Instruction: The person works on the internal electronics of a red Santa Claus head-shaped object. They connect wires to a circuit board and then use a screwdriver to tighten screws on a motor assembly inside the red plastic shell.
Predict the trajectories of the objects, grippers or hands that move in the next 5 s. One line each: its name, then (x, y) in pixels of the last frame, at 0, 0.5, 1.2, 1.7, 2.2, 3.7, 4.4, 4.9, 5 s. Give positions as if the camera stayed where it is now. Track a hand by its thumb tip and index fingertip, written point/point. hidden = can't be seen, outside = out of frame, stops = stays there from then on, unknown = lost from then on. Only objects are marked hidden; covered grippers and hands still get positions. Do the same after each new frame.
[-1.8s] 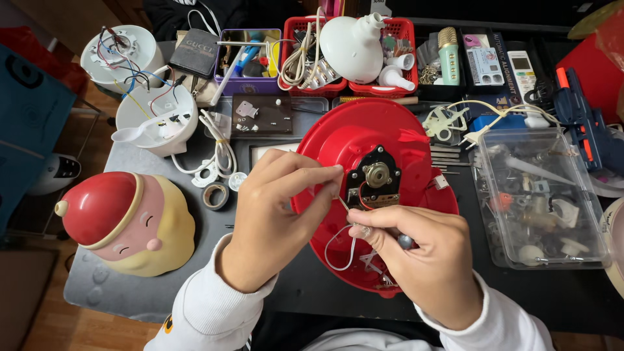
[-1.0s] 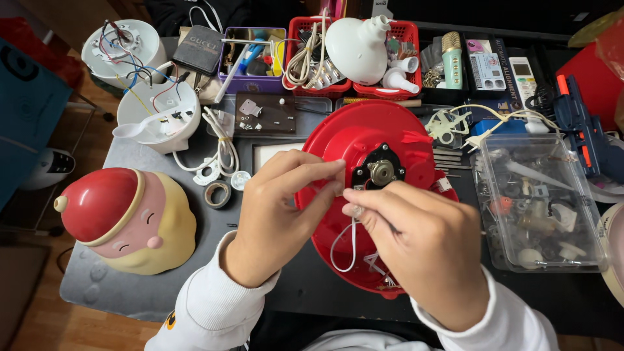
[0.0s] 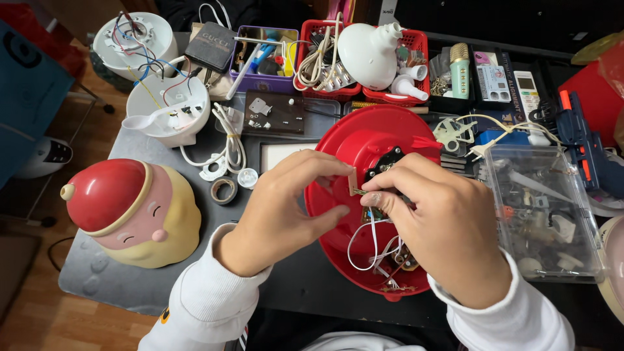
small tan slotted strip: (353, 181) (354, 183) (355, 187) (355, 189) (330, 176) (333, 180) stops
small green circuit board with white wire: (359, 192) (358, 194) (360, 199) (371, 212) (384, 210) (377, 215) (366, 211) (358, 208) (358, 208)
dark-handled screwdriver: (408, 202) (404, 202) (409, 207) (437, 231) (449, 234) (441, 239) hidden hidden hidden
left hand: (344, 209)/(352, 177) (362, 197)/(359, 173) (357, 196)/(362, 174) (352, 194)/(363, 177) (336, 186)/(331, 159) (335, 189)/(342, 167) (332, 196)/(346, 175) (333, 196)/(342, 174) (335, 197)/(342, 173)
right hand: (363, 191)/(369, 191) (359, 192)/(370, 193) (363, 197)/(373, 197) (385, 211)/(394, 216) (395, 212)/(402, 214) (391, 222)/(394, 220) (352, 199)/(367, 201) (372, 213)/(371, 194) (392, 219)/(391, 203)

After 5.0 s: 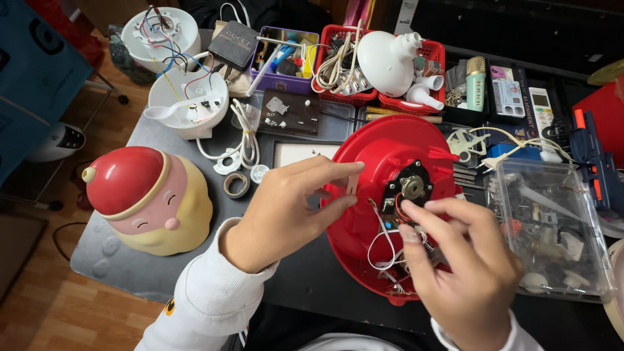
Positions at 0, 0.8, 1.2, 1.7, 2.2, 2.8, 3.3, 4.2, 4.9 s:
small tan slotted strip: (353, 183) (374, 197) (372, 196) (374, 196) (374, 197) (375, 198) (376, 197) (377, 193) (377, 200)
small green circuit board with white wire: (375, 209) hidden hidden hidden hidden hidden (349, 252) (381, 184) (376, 210)
dark-handled screwdriver: hidden hidden hidden (528, 285) (503, 281) (420, 297) hidden hidden hidden
left hand: (353, 196)/(362, 173) (383, 208)/(380, 185) (379, 210)/(375, 182) (374, 209)/(381, 180) (372, 209)/(383, 182) (376, 210)/(382, 182) (373, 208)/(387, 180) (368, 206)/(382, 159) (373, 225)/(356, 248)
right hand: (408, 222)/(408, 206) (449, 235)/(451, 224) (457, 243)/(460, 235) (487, 242)/(488, 234) (461, 245)/(461, 239) (376, 267)/(375, 255) (355, 254)/(349, 254) (391, 189)/(394, 182) (387, 192)/(386, 189)

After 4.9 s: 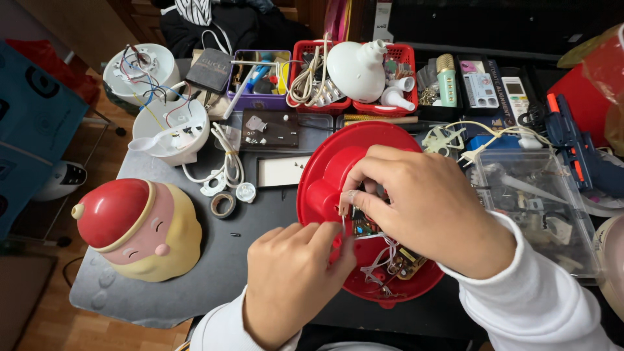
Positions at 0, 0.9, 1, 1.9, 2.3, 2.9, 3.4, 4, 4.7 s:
red plastic shell with motor and electronics: (363, 214) (379, 206) (380, 204) (393, 204) (396, 204) (397, 207) stops
small tan slotted strip: (344, 207) (414, 162) (408, 165) (416, 188) (416, 195) (415, 197) stops
small green circuit board with white wire: (344, 216) hidden hidden hidden hidden (348, 209) (353, 210) (358, 213) hidden
dark-handled screwdriver: hidden (446, 153) (439, 154) (460, 201) (459, 207) (461, 210) stops
left hand: (342, 231)/(327, 255) (341, 207)/(334, 201) (339, 206)/(332, 199) (347, 200)/(348, 194) (347, 196)/(349, 194) (356, 206)/(346, 200) (358, 200)/(345, 216) (361, 216)/(357, 203) (344, 228)/(365, 224)
right hand: (352, 197)/(352, 195) (429, 156)/(427, 158) (419, 162)/(420, 169) (431, 187)/(432, 191) (432, 195)/(433, 199) (430, 198)/(431, 198) stops

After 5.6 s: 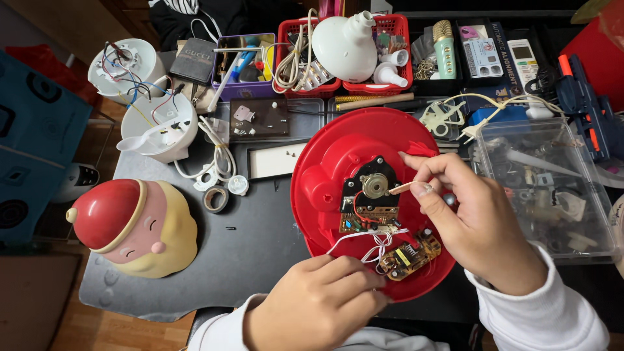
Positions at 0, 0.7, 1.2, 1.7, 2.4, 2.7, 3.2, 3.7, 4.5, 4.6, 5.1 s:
small tan slotted strip: (402, 188) (401, 187) (400, 189) (401, 187) (353, 178) (330, 189) (330, 197) (339, 194) (335, 199) (333, 202) (330, 206)
small green circuit board with white wire: hidden (314, 218) (324, 209) (328, 206) (328, 208) (323, 219) (323, 215) (334, 203) (327, 205) (330, 210) (328, 213)
dark-handled screwdriver: (449, 199) (448, 197) (449, 199) (449, 199) (417, 169) (389, 175) (395, 180) (404, 175) (395, 183) (393, 187) (392, 214)
left hand: (379, 300)/(383, 296) (311, 224)/(309, 215) (322, 206)/(317, 214) (321, 201)/(318, 215) (320, 205)/(320, 215) (316, 218)/(312, 226) (318, 211)/(314, 222) (351, 226)/(328, 203) (338, 212)/(327, 215) (326, 218)/(326, 224) (327, 229)/(329, 230)
right hand: (417, 188)/(418, 186) (416, 188)/(417, 187) (416, 186)/(417, 188) (414, 185)/(417, 188) (359, 168)/(362, 159) (336, 180)/(338, 174) (335, 191)/(343, 186) (343, 184)/(356, 180) (336, 195)/(345, 186) (336, 197)/(344, 190) (341, 199)/(356, 211)

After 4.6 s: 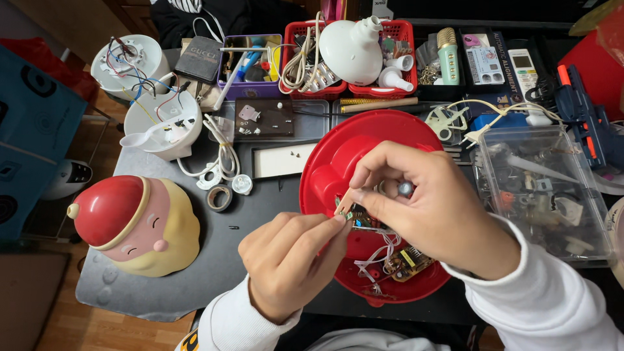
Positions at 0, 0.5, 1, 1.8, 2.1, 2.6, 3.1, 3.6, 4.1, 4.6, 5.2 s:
small tan slotted strip: (345, 203) (344, 206) (347, 224) (403, 180) (387, 185) (369, 180) (354, 188) (343, 195) (340, 197) (338, 195) (340, 186)
small green circuit board with white wire: (343, 211) (341, 213) (344, 225) (347, 213) (342, 205) (343, 199) (338, 199) (334, 199) hidden hidden hidden
dark-handled screwdriver: (406, 189) (406, 215) (416, 231) (479, 213) (458, 206) (437, 190) (415, 179) hidden hidden hidden hidden
left hand: (339, 219)/(339, 224) (339, 229)/(342, 230) (330, 253)/(346, 245) (350, 226)/(347, 231) (345, 209)/(338, 216) (344, 200)/(335, 202) (336, 198)/(324, 215) (333, 199)/(323, 212) (328, 199)/(322, 209) (329, 196)/(324, 192) (331, 195)/(321, 207)
right hand: (348, 198)/(357, 191) (355, 199)/(371, 212) (359, 223)/(374, 230) (416, 183)/(437, 202) (397, 189)/(416, 199) (387, 178)/(393, 182) (369, 184)/(370, 183) (352, 185)/(342, 185) (351, 187)/(345, 185) (346, 184)/(345, 179) (356, 178)/(351, 170)

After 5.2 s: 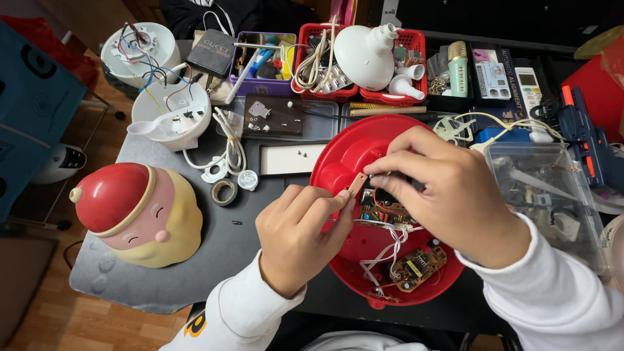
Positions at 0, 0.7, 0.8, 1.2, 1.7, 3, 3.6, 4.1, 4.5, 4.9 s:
dark-handled screwdriver: hidden hidden hidden hidden (458, 181) (482, 233) (465, 228) stops
left hand: (347, 193)/(337, 204) (350, 190)/(343, 193) (349, 190)/(342, 197) (348, 188)/(336, 206) (350, 188)/(334, 210) (351, 188)/(334, 211) (353, 191)/(337, 206) (342, 192)/(347, 190) (344, 192)/(347, 190) (347, 191)/(343, 194)
right hand: (373, 177)/(369, 169) (358, 182)/(368, 180) (362, 183)/(368, 177) (380, 166)/(369, 154) (418, 170)/(408, 159) (435, 222)/(426, 211) (424, 220)/(417, 199) stops

